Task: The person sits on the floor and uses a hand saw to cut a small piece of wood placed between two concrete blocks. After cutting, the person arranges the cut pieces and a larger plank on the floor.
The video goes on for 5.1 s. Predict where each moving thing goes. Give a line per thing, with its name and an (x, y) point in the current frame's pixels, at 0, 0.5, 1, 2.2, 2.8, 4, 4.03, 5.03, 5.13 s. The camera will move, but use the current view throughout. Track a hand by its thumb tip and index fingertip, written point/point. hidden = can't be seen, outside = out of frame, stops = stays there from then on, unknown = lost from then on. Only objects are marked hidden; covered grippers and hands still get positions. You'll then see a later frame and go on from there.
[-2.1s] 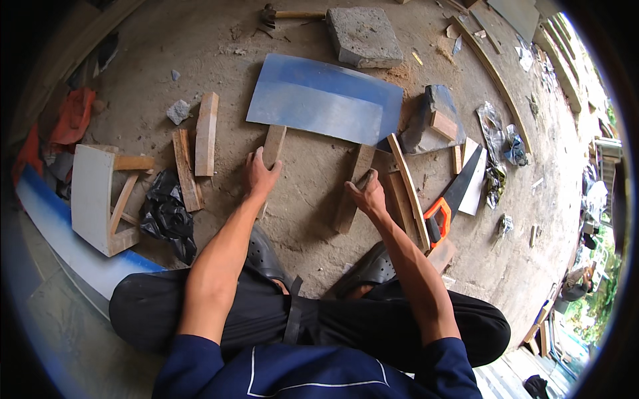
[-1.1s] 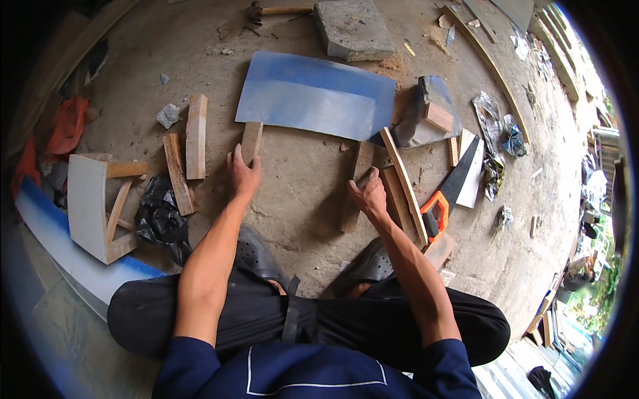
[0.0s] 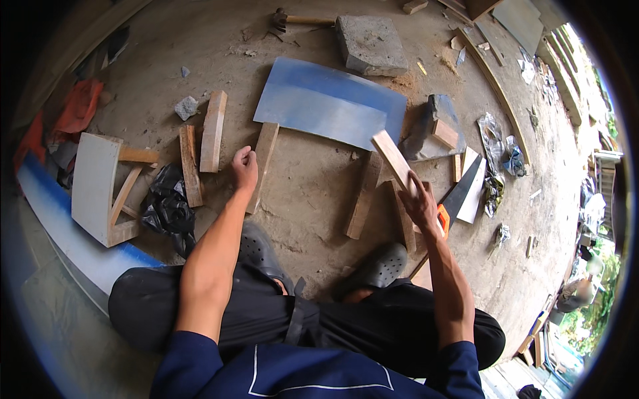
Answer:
flat wooden plank: (407, 179) (324, 170) (326, 169) (320, 167) (318, 167) (322, 160) stops
left hand: (254, 151)/(249, 145) (263, 148)/(256, 142) (262, 151)/(256, 145) (261, 165)/(247, 146) (262, 163)/(248, 145) (255, 147)/(249, 141) (254, 146)/(249, 141) (262, 163)/(248, 144) (262, 162)/(248, 145)
right hand: (402, 192)/(411, 172) (321, 181)/(316, 156) (386, 186)/(399, 185) (363, 198)/(390, 184) (360, 197)/(388, 181) (378, 183)/(386, 177) stops

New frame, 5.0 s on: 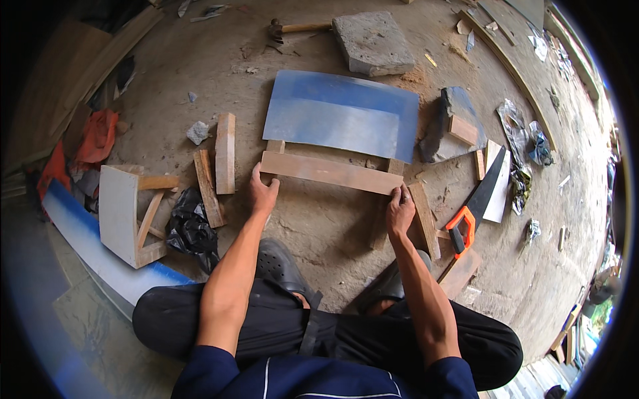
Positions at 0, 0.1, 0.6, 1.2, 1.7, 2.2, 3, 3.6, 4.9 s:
left hand: (275, 179)/(260, 162) (275, 178)/(260, 162) (275, 179)/(260, 162) (275, 175)/(260, 160) (277, 175)/(263, 160) (276, 176)/(260, 162) (267, 165)/(264, 166) (266, 150)/(263, 155) (265, 171)/(263, 169)
right hand: (399, 187)/(401, 182) (399, 187)/(402, 182) (394, 189)/(404, 181) (382, 197)/(402, 181) (385, 196)/(402, 181) (385, 193)/(404, 181) (402, 192)/(404, 190) (422, 200)/(417, 199) (398, 193)/(402, 190)

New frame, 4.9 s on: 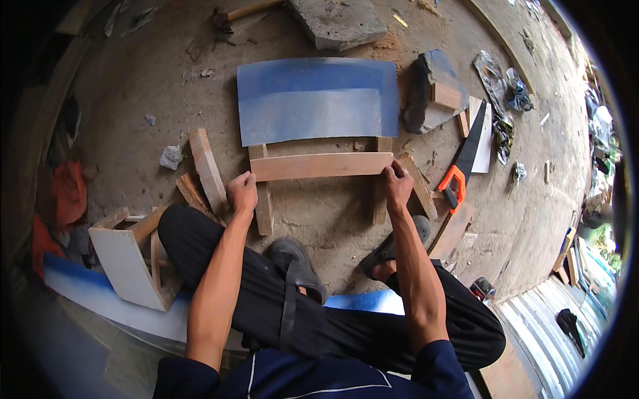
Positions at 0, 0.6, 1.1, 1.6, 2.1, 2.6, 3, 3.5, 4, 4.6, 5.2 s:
short wooden beam: (381, 184) (381, 182) (382, 181) (383, 182) (383, 183) (384, 185) (386, 187) (355, 208) stops
black plastic bag: (196, 244) (196, 244) (196, 244) (196, 244) (196, 244) (196, 244) (196, 244) (196, 244) (196, 244) (199, 251) (204, 261)
left hand: (252, 174)/(248, 171) (275, 182)/(251, 165) (272, 180)/(253, 169) (270, 179)/(252, 170) (270, 178)/(256, 170) (267, 178)/(254, 171) (269, 178)/(256, 171) (275, 183)/(244, 166) (169, 242)/(165, 241) (229, 263)/(227, 263) (176, 275)/(176, 273)
right hand: (388, 165)/(391, 160) (375, 175)/(397, 155) (382, 172)/(398, 152) (379, 171)/(394, 154) (379, 174)/(391, 163) (378, 174)/(391, 163) (380, 175)/(392, 164) (365, 163)/(387, 136) (226, 222)/(220, 219) (224, 249)/(216, 240) (227, 220)/(226, 207)

